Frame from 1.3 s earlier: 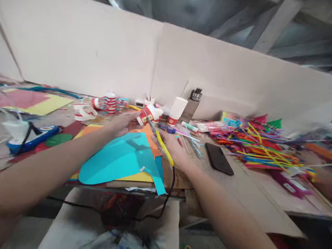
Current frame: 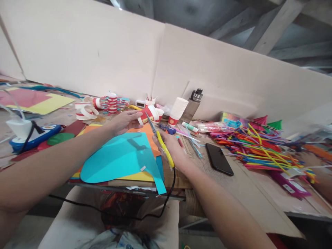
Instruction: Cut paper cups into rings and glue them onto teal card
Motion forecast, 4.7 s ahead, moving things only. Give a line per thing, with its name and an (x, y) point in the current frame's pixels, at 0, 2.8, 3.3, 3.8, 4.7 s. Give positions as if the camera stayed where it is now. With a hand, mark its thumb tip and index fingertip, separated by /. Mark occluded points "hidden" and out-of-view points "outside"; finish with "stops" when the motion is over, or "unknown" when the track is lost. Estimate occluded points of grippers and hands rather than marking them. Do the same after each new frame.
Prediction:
left hand: (143, 114)/(146, 115) (149, 120)/(150, 118) (150, 115)/(151, 115) stops

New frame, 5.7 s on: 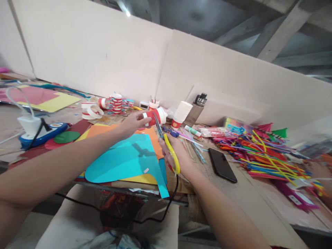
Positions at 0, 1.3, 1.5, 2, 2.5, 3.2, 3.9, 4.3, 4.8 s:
left hand: (154, 118)/(156, 115) (155, 118)/(155, 117) (154, 118)/(155, 115) (153, 116)/(154, 116) (152, 117)/(153, 112) (150, 111)/(152, 115) (152, 115)/(154, 111) stops

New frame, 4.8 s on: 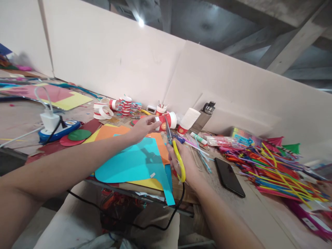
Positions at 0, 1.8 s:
red and white paper cup: (167, 122) (170, 136)

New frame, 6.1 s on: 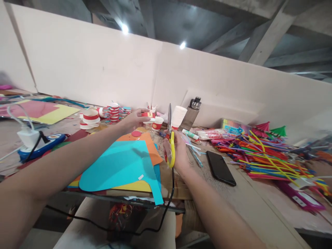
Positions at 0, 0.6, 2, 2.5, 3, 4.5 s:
yellow-handled scissors: hidden (164, 141) (159, 144) stops
red and white paper cup ring: (147, 116) (140, 121) (140, 117) stops
left hand: (152, 118)/(151, 112) (146, 120)/(143, 117) (139, 110)/(143, 114) (142, 114)/(142, 114) (142, 114)/(143, 116) (139, 112)/(141, 114)

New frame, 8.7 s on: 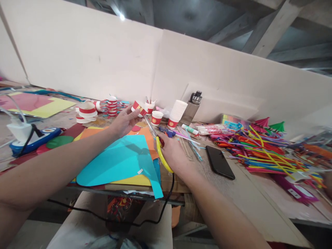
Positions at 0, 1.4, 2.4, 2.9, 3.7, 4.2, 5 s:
red and white paper cup ring: (139, 109) (135, 105) (145, 115) (145, 117) (145, 117) (146, 116) (146, 113)
left hand: (142, 109)/(141, 110) (137, 104)/(137, 102) (145, 107)/(147, 115) (144, 106)/(147, 118) (145, 107)/(147, 117) (145, 107)/(148, 115) (148, 110)/(150, 113)
right hand: (158, 144)/(153, 139) (158, 144)/(152, 137) (155, 140)/(156, 143) (153, 139)/(153, 143) (154, 140)/(153, 145) (153, 140)/(156, 146) (153, 140)/(156, 145)

